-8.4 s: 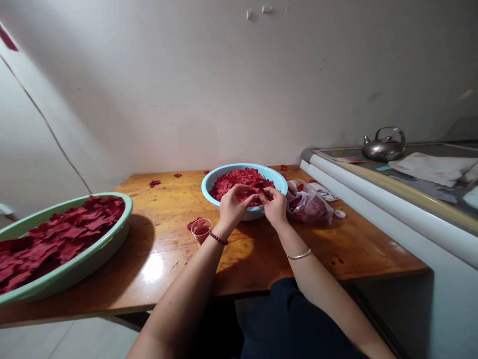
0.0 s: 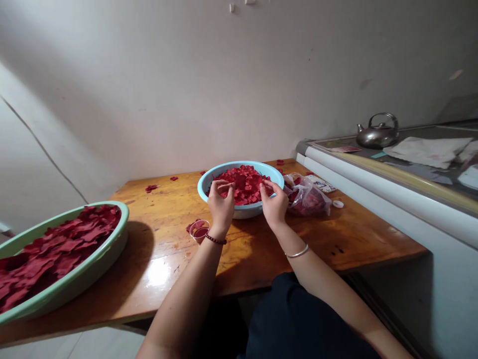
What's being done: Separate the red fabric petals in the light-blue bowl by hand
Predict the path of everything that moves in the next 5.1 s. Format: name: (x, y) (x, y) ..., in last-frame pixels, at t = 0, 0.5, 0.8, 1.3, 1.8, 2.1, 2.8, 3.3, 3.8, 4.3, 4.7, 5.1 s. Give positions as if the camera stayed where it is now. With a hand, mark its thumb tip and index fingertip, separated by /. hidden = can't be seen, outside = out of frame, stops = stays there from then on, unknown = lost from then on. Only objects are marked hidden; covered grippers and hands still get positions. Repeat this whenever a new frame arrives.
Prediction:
small stack of red fabric petals: (267, 189) (246, 188) (246, 188) (244, 188) (247, 188) (250, 188) (248, 189) (247, 190) (261, 192) (270, 190) (267, 189) (244, 188)
left hand: (233, 183)/(228, 184) (242, 186)/(230, 189) (246, 186)/(230, 191) (244, 184)/(238, 187) (242, 186)/(239, 186) (247, 187)/(242, 188) (242, 187)/(240, 187) (240, 188)/(241, 187) (240, 187)/(238, 186) (230, 183)/(225, 183) (232, 183)/(226, 183) (239, 185)/(234, 183)
right hand: (261, 183)/(262, 181) (247, 192)/(244, 184) (248, 194)/(244, 186) (245, 192)/(244, 188) (250, 189)/(247, 188) (251, 189)/(248, 189) (250, 190)/(247, 189) (251, 191)/(246, 193) (254, 187)/(251, 188) (263, 181)/(261, 184) (261, 185)/(263, 180) (249, 192)/(245, 188)

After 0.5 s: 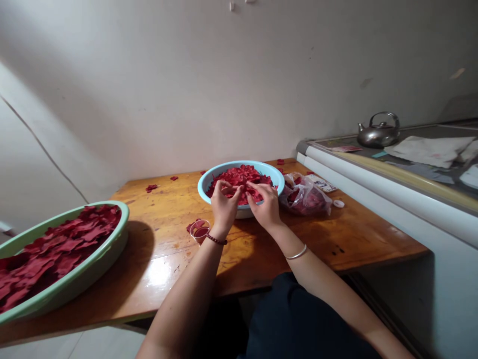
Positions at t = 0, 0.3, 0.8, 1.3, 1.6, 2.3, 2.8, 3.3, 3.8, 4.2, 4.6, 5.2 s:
small stack of red fabric petals: (246, 187) (246, 188) (244, 187) (247, 188) (250, 187) (248, 188) (248, 189) (261, 192) (270, 189) (267, 189) (244, 188) (247, 190)
left hand: (242, 185)/(230, 189) (246, 186)/(230, 191) (244, 184)/(238, 187) (243, 185)/(240, 186) (247, 187)/(242, 187) (242, 186)/(240, 187) (240, 188)/(241, 187) (240, 186)/(238, 186) (230, 182)/(226, 183) (232, 183)/(226, 182) (239, 185)/(234, 182) (246, 189)/(236, 187)
right hand: (247, 192)/(245, 183) (248, 193)/(244, 185) (245, 192)/(244, 187) (250, 188)/(247, 188) (252, 188)/(248, 189) (251, 189)/(247, 189) (251, 190)/(246, 192) (255, 186)/(251, 187) (264, 181)/(261, 183) (262, 184)/(263, 180) (249, 191)/(245, 187) (248, 193)/(244, 189)

